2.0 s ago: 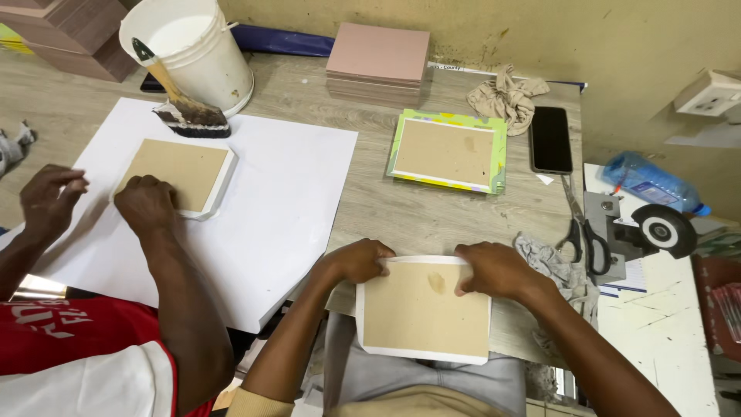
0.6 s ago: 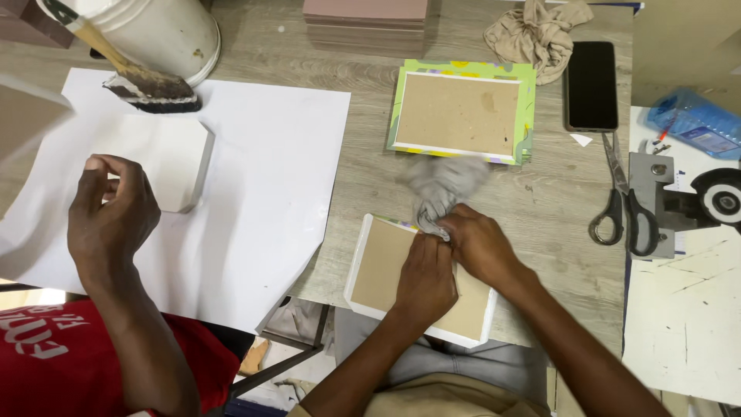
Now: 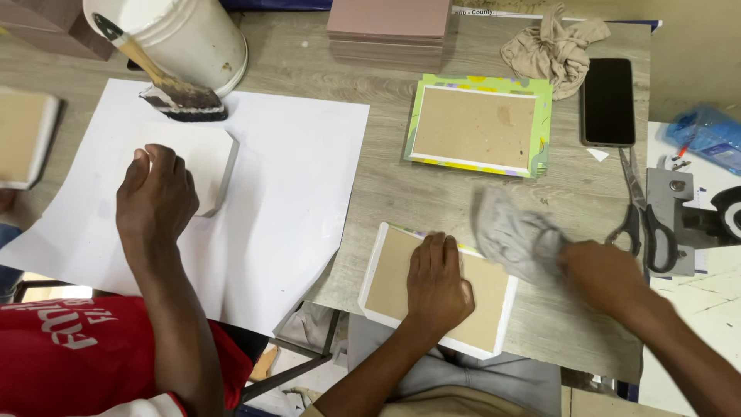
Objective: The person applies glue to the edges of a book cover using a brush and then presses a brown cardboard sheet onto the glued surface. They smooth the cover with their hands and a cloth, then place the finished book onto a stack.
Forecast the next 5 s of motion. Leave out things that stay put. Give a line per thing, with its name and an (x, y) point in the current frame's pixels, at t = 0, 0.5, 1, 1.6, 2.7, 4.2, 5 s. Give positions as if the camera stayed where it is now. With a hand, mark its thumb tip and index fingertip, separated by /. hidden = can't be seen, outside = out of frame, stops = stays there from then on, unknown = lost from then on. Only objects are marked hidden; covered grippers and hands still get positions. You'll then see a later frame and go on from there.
tan board with green patterned cover: (438, 292) (436, 292) (434, 289) (438, 294) (427, 299) (456, 289) (456, 289)
grey cloth: (518, 237) (480, 198) (466, 194) (459, 201) (585, 244) (462, 213) (540, 222)
left hand: (458, 281)/(452, 242) (452, 274)/(431, 242) (438, 259)/(415, 236) (423, 268)/(417, 261) (404, 285)/(400, 277) (454, 277)/(470, 255) (452, 277)/(454, 239)
right hand: (569, 272)/(573, 283) (450, 243)/(445, 247) (451, 244)/(445, 250) (467, 251)/(465, 255) (470, 312)/(466, 299) (476, 244)/(459, 239) (574, 240)/(561, 236)

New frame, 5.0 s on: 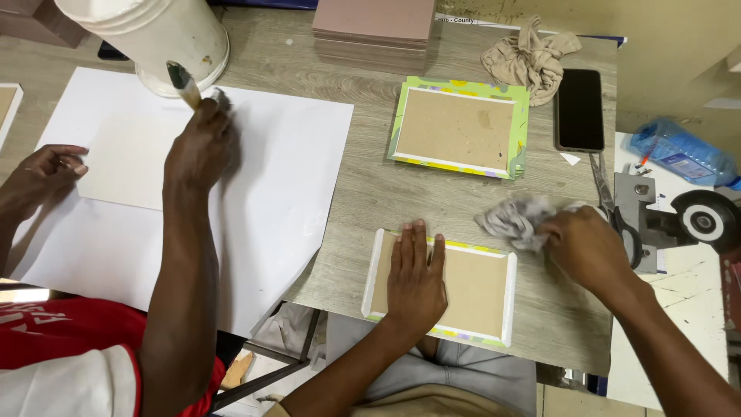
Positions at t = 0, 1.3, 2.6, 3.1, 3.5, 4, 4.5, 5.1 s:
tan board with green patterned cover: (440, 287) (440, 288) (489, 347) (515, 365) (507, 363) (459, 351) (421, 351) (394, 377)
grey cloth: (521, 222) (546, 227) (570, 249) stops
left hand: (436, 276)/(439, 239) (406, 275)/(410, 255) (433, 289)/(433, 289) (448, 318)/(462, 306) (441, 304)/(436, 317) (395, 361)/(434, 315) (396, 309)/(393, 317) (445, 339)/(430, 337)
right hand: (553, 240)/(540, 236) (535, 260)/(547, 233) (446, 289)/(441, 298) (464, 299)/(461, 306) (452, 317)/(448, 318) (482, 293)/(479, 301) (483, 304)/(473, 261) (449, 335)/(448, 336)

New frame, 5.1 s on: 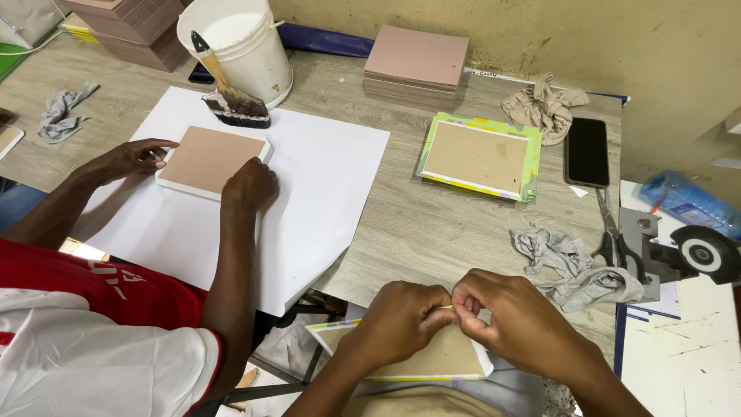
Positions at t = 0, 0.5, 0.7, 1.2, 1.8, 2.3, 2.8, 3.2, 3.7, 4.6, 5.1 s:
tan board with green patterned cover: (411, 345) (397, 361) (390, 364) (380, 335) (425, 279) (446, 274) (448, 279) (436, 284) (419, 294) (418, 288) (413, 290)
grey cloth: (574, 270) (574, 270) (574, 270) (574, 270) (574, 270) (574, 270) (574, 270) (574, 270) (496, 226) (551, 292) (566, 296)
left hand: (458, 316)/(445, 315) (445, 324)/(434, 331) (434, 325)/(425, 335) (396, 292)/(378, 295) (402, 202)/(416, 208) (439, 232)/(430, 208) (461, 249)/(465, 213) (457, 257)/(473, 233) (444, 272)/(454, 265) (430, 268)/(441, 260) (376, 326)/(374, 331)
right hand: (462, 313)/(461, 312) (452, 325)/(454, 323) (435, 321)/(437, 322) (455, 297)/(441, 288) (500, 242)/(490, 236) (493, 219)/(491, 217) (466, 244)/(485, 221) (463, 274)/(485, 247) (441, 235)/(437, 224) (516, 321)/(507, 320) (438, 271)/(435, 253)

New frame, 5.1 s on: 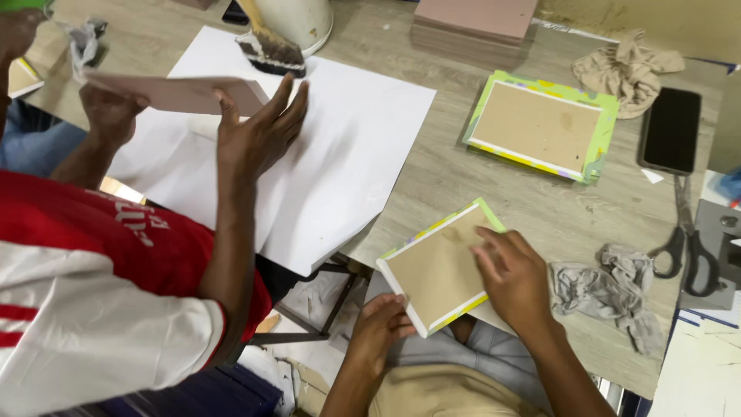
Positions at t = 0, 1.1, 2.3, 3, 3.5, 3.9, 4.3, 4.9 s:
tan board with green patterned cover: (445, 266) (520, 342) (484, 333) (469, 350) (467, 307) (471, 337) (472, 246) (471, 257)
left hand: (401, 298)/(399, 302) (473, 286)/(481, 270) (490, 308)/(467, 314) (492, 302)/(470, 316) (443, 243)/(435, 264) (441, 267)/(423, 283) (471, 208)/(469, 175) (485, 231)/(497, 193)
right hand: (476, 250)/(476, 231) (484, 285)/(474, 287) (488, 310)/(484, 270) (501, 301)/(501, 302) (537, 284)/(524, 271) (522, 294)/(524, 311) (532, 200)/(526, 193) (486, 228)/(506, 210)

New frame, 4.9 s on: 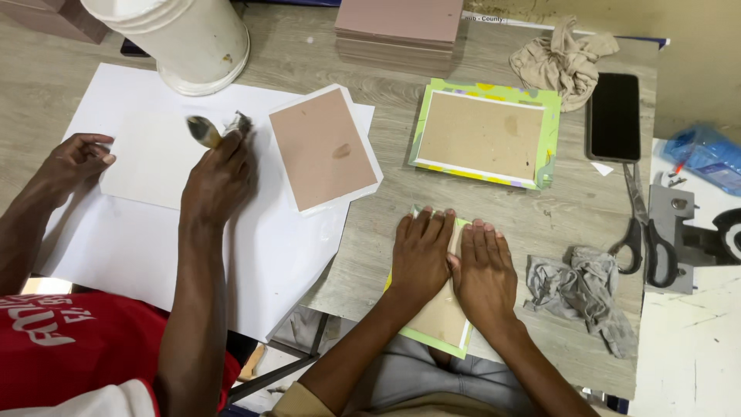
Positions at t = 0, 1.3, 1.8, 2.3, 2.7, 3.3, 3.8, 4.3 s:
tan board with green patterned cover: (438, 284) (418, 320) (407, 338) (432, 288) (432, 286) (432, 297) (438, 291) (522, 142)
grey cloth: (581, 294) (487, 243) (542, 314) (560, 297) (555, 275) (638, 341) (631, 341) (631, 341)
left hand: (447, 253)/(453, 213) (426, 280)/(434, 280) (423, 289)/(437, 287) (468, 289)/(458, 248) (471, 289)/(458, 250) (423, 286)/(421, 251) (380, 325)/(379, 335) (283, 223)/(295, 216)
right hand: (448, 251)/(465, 228) (421, 238)/(419, 237) (485, 328)/(472, 321) (488, 281)/(481, 277) (479, 235)/(480, 232) (559, 308)/(553, 299) (499, 299)/(514, 269) (623, 197)/(627, 185)

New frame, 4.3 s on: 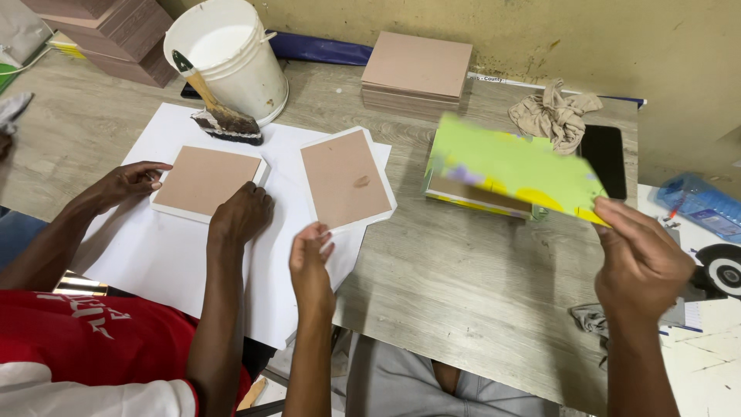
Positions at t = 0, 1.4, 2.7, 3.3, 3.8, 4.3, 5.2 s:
tan board with green patterned cover: (516, 169) (500, 163) stops
grey cloth: (591, 322) (591, 322) (562, 280) (563, 268) (590, 290) (537, 255) (566, 259)
pinkish-brown board with white-edged cover: (346, 180) (441, 321) (452, 313) stops
left hand: (312, 233)/(322, 228) (411, 283)/(428, 277) (467, 303)/(474, 279) (466, 302)/(468, 270) (466, 303)/(468, 265) (470, 298)/(457, 258) (454, 289)/(436, 277)
right hand: (603, 217)/(604, 205) (463, 297)/(456, 258) (473, 270)/(466, 256) (500, 279)/(497, 290) (545, 237)/(539, 231) (489, 279)/(484, 283) (528, 289)/(527, 299)

